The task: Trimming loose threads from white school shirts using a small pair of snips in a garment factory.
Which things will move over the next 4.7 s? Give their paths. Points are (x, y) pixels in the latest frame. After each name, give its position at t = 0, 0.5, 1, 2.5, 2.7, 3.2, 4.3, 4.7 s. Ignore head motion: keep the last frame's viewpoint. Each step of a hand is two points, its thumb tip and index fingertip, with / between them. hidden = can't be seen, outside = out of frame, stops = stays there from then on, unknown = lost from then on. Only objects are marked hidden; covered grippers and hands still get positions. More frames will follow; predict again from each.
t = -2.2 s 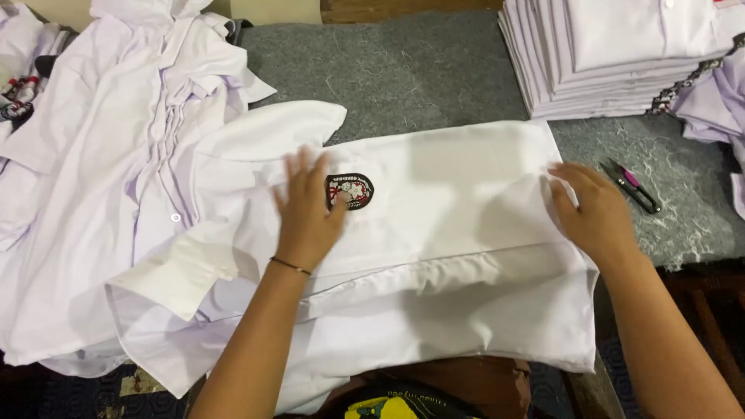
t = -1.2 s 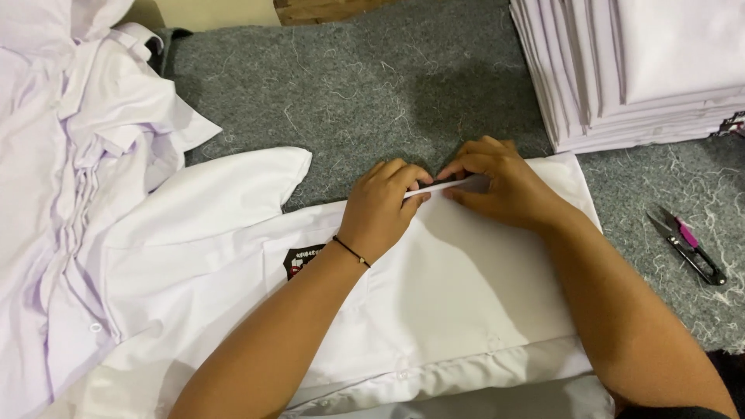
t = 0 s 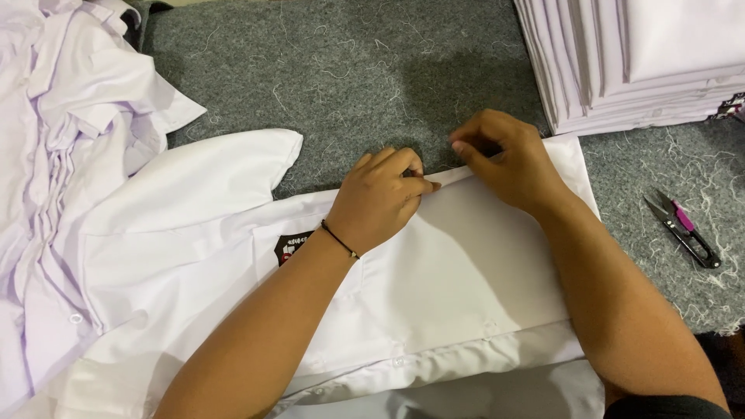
left hand: (418, 186)/(424, 192) (415, 194)/(425, 193) (392, 197)/(403, 165) (336, 216)/(335, 189) (344, 209)/(341, 191) (342, 186)/(339, 179) (345, 206)/(345, 186) (347, 215)/(349, 191)
right hand: (457, 147)/(458, 138) (450, 167)/(453, 152) (441, 157)/(444, 154) (420, 174)/(422, 170) (418, 173)/(421, 171) (422, 172)/(422, 171) (421, 193)/(424, 183) (421, 193)/(421, 182)

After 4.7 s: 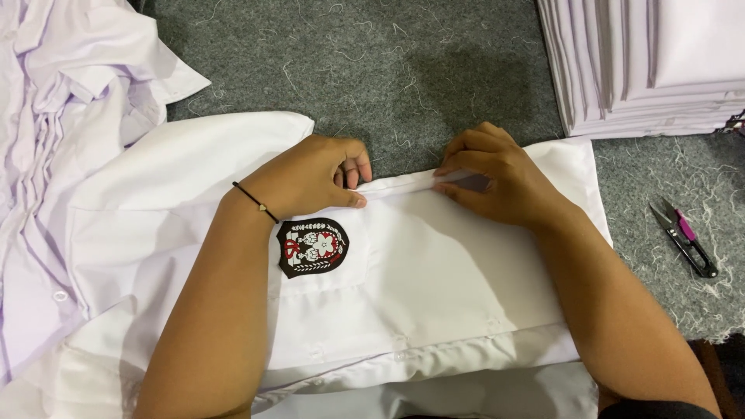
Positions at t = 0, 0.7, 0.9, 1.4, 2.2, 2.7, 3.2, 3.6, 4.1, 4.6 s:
left hand: (359, 205)/(362, 180) (386, 200)/(388, 181) (387, 202)/(389, 182) (385, 193)/(381, 189) (383, 187)/(383, 184) (388, 185)/(375, 186) (392, 190)/(384, 179) (388, 169)/(384, 167) (386, 165)/(382, 167) (386, 163)/(381, 168)
right hand: (437, 187)/(439, 175) (435, 186)/(436, 172) (435, 186)/(436, 172) (434, 185)/(436, 175) (435, 186)/(438, 173) (437, 184)/(437, 172) (438, 182)/(437, 169) (457, 157)/(462, 152) (457, 152)/(468, 153) (479, 137)/(495, 143)

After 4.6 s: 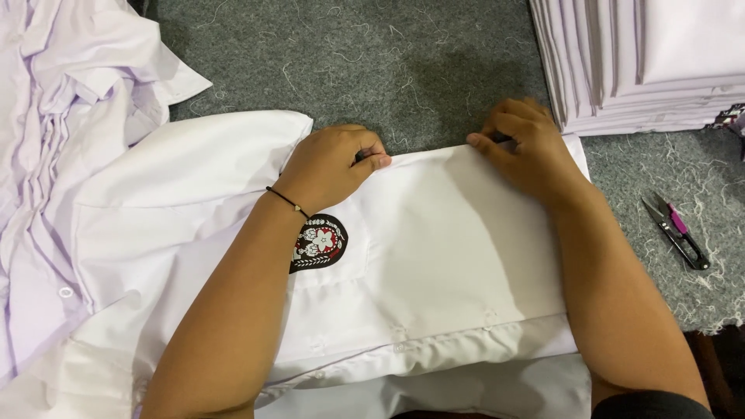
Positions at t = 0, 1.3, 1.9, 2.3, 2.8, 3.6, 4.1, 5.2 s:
white school shirt with pocket badge: (352, 265) (363, 276) (372, 295) (373, 298) (368, 301) (366, 295) (358, 290) (358, 290)
left hand: (382, 159)/(378, 164) (438, 200)/(435, 180) (419, 377)/(441, 331) (331, 399)/(346, 367) (264, 402)/(278, 377) (221, 392)/(236, 373) outside/(247, 365) (308, 267)/(283, 216)
right hand: (473, 133)/(489, 139) (471, 132)/(487, 131) (542, 175)/(553, 180) (605, 277)/(629, 299) (622, 291)/(643, 313) (623, 287)/(643, 308) (589, 290)/(607, 281) (523, 191)/(545, 157)

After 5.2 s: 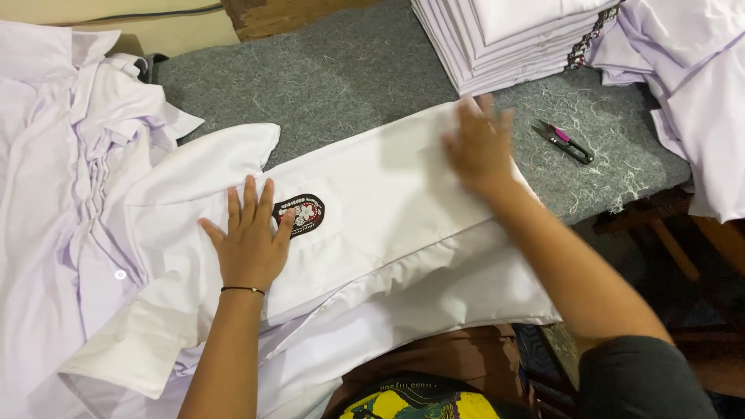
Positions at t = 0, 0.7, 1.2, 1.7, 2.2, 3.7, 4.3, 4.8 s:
white school shirt with pocket badge: (338, 235) (338, 235) (338, 235) (338, 235) (338, 235) (366, 244) (354, 251) (357, 247)
left hand: (291, 209)/(268, 184) (291, 211)/(267, 186) (229, 248)/(197, 226) (329, 243)/(308, 207) (243, 270)/(222, 240) (156, 297)/(155, 325) (152, 299)/(157, 301) (134, 246)/(132, 230)
right hand: (441, 137)/(451, 111) (463, 165)/(464, 134) (475, 160)/(478, 131) (365, 232)/(354, 204) (497, 170)/(504, 149) (549, 191)/(573, 194) (293, 135)/(309, 131) (243, 147)/(254, 128)

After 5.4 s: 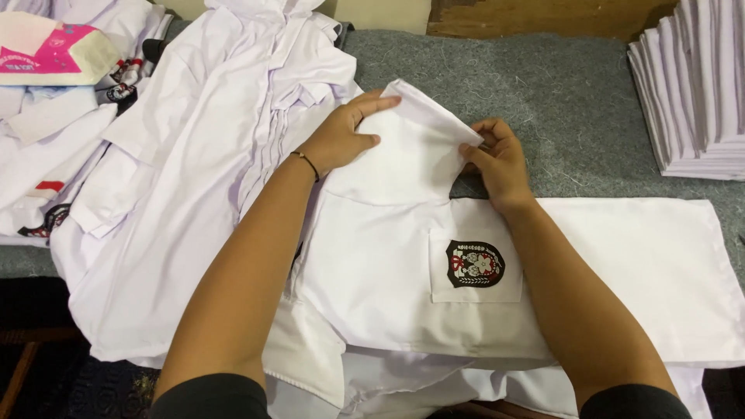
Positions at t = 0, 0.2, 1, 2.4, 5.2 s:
left hand: (374, 139)/(396, 101) (375, 149)/(389, 106) (355, 249)/(337, 203) (353, 248)/(340, 208) (416, 256)/(439, 271)
right hand: (461, 149)/(472, 130) (460, 154)/(472, 130) (392, 183)/(375, 154) (360, 188)/(348, 155) (348, 232)/(330, 202)

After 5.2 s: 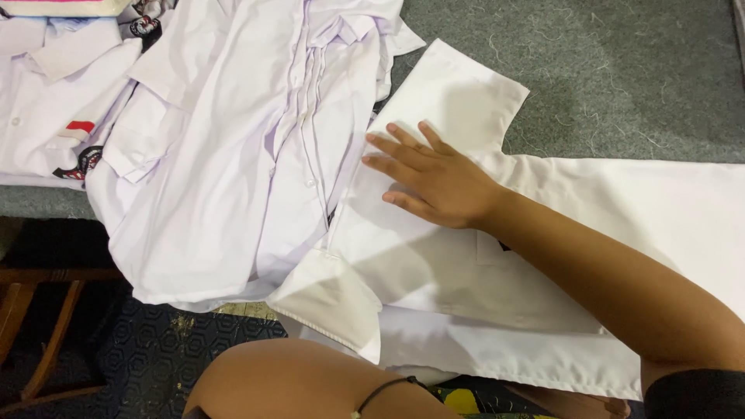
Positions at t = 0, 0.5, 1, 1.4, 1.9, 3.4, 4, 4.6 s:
white school shirt with pocket badge: (553, 258) (553, 258) (553, 258) (553, 258) (554, 263) (556, 208) (559, 198) (551, 204)
right hand: (388, 194)/(368, 159) (458, 107)/(456, 67) (438, 135)/(424, 95) (680, 122)/(683, 97) outside (575, 201)/(578, 193) (595, 192)/(599, 190) (583, 199)/(584, 196)

